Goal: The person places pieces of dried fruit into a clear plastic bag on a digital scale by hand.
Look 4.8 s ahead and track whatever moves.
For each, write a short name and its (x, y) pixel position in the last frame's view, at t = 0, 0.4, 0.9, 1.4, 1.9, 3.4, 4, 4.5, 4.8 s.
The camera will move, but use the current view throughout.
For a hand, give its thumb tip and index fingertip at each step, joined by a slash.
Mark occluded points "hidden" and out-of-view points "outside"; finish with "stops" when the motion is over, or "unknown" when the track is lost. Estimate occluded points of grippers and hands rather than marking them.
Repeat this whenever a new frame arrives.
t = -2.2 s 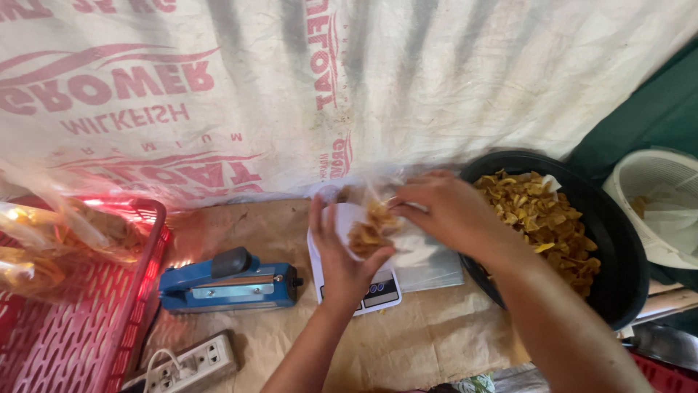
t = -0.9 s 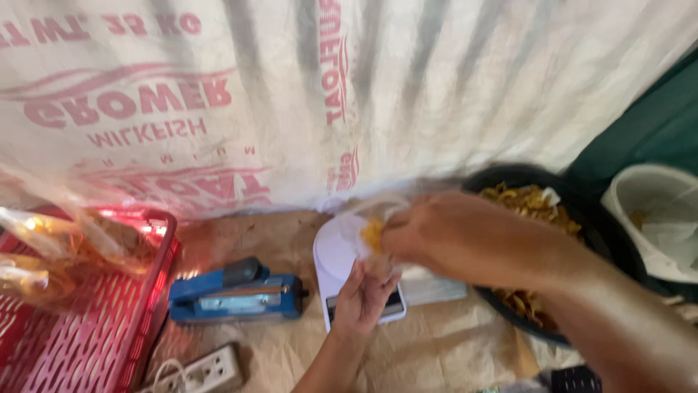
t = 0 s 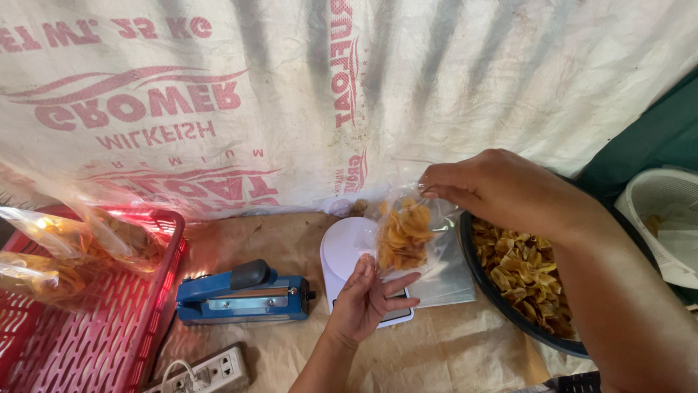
clear plastic zip bag with dried fruit: (407, 224) (413, 222) (403, 227) (383, 226) (361, 227) (369, 231) stops
left hand: (369, 269)/(372, 267) (357, 257)/(361, 249) (363, 250)/(377, 235) (353, 253)/(361, 237) (340, 239)/(334, 219) (342, 240)/(338, 228) stops
right hand: (432, 197)/(419, 184) (461, 192)/(444, 181) (460, 218)/(438, 199) (416, 228)/(404, 223) (388, 234)/(374, 223) (554, 246)/(551, 234) (510, 231)/(512, 220) (441, 205)/(440, 195) (501, 279)/(493, 254)

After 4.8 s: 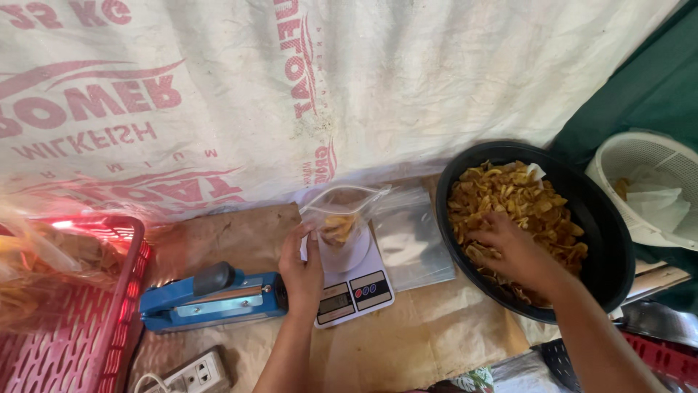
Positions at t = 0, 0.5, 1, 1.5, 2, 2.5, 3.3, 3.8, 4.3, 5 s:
right hand: (479, 257)/(470, 233) (512, 239)/(512, 219) (396, 172)/(386, 154) (474, 209)/(477, 198) (534, 250)/(539, 239) (511, 270)/(516, 265) (382, 176)/(388, 169) (491, 233)/(498, 231) (515, 260)/(517, 256) (362, 167)/(354, 155)

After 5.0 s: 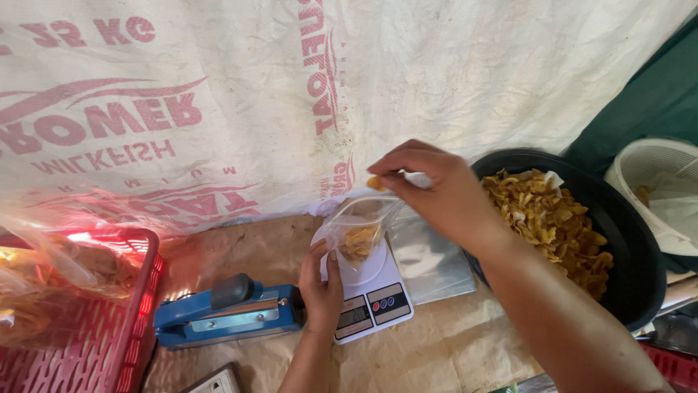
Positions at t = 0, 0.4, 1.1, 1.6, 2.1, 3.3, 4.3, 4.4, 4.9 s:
right hand: (385, 184)/(377, 172) (441, 179)/(436, 169) (525, 244)/(521, 227) (530, 237)/(531, 228) (521, 266)/(526, 257) (431, 185)/(431, 174) (542, 264)/(532, 247) (554, 253)/(544, 239) (537, 253)/(537, 241)

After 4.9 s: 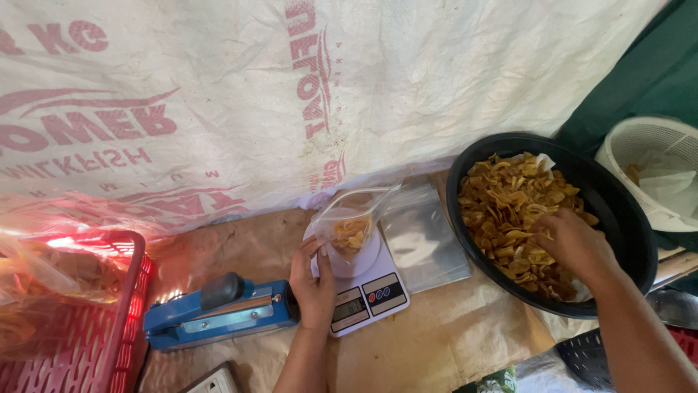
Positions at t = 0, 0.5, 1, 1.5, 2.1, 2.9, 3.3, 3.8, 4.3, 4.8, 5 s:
yellow dried fruit chip: hidden (509, 209) (347, 228) (347, 228) (347, 228) hidden hidden hidden hidden hidden hidden
yellow dried fruit chip: hidden hidden hidden hidden (475, 159) (358, 220) (368, 221) (423, 184) (522, 161) (526, 175) (531, 173)
left hand: (322, 250)/(319, 241) (323, 250)/(320, 241) (325, 251)/(320, 243) (322, 250)/(319, 241) (325, 248)/(322, 242) (362, 247)/(342, 218) (354, 256)/(346, 232) (395, 226)/(399, 212) (497, 166)/(506, 154) (504, 178)/(503, 172) (497, 184)/(504, 177)
right hand: (533, 237)/(532, 225) (525, 213)/(528, 204) (382, 193)/(382, 179) (493, 212)/(497, 199) (488, 164)/(488, 153) (367, 231)/(367, 221) (381, 226)/(378, 217) (440, 187)/(437, 171) (530, 164)/(534, 152) (529, 181)/(531, 174) (541, 176)/(543, 166)

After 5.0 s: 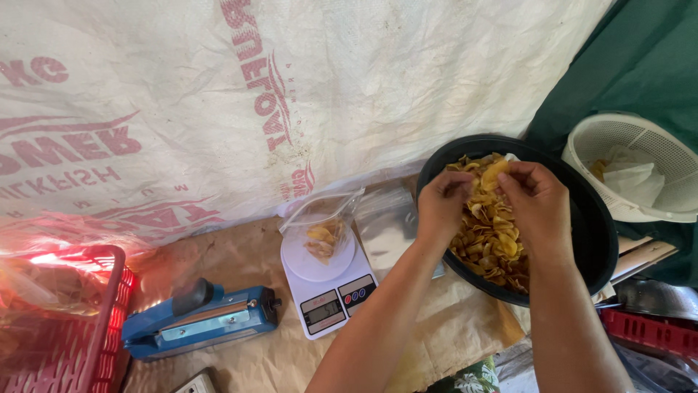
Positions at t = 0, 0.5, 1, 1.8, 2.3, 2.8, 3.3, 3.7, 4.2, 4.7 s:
yellow dried fruit chip: (493, 174) (480, 163) (313, 200) hidden hidden hidden hidden hidden hidden hidden
yellow dried fruit chip: hidden hidden hidden hidden hidden hidden hidden (479, 185) (309, 190) hidden
left hand: (465, 185)/(471, 179) (464, 210)/(468, 178) (299, 265)/(278, 252) (296, 258)/(295, 251) stops
right hand: (502, 176)/(504, 167) (486, 165)/(492, 157) (322, 200)/(308, 191) (519, 247)/(525, 225) (476, 207)/(478, 193) (492, 225)/(500, 218) (502, 215)/(504, 212) (478, 185)/(488, 180) (320, 212)/(316, 199) (334, 206)/(320, 197)

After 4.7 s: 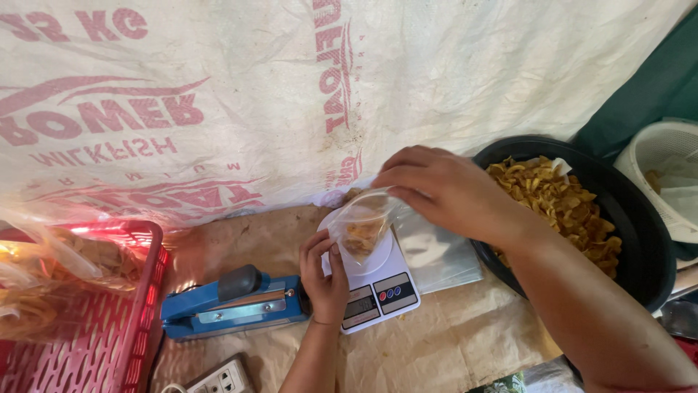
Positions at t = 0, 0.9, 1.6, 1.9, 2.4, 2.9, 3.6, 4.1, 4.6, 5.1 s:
yellow dried fruit chip: hidden (574, 226) (461, 176) (367, 199) hidden hidden hidden hidden hidden hidden
right hand: (392, 192)/(378, 183) (564, 234)/(557, 219) (477, 173)/(466, 160) (375, 195)/(360, 187) (527, 252)/(565, 217) (523, 262)/(565, 221) (519, 267)/(556, 222) (526, 272)/(544, 231) (534, 267)/(545, 233) (562, 246)/(567, 237)

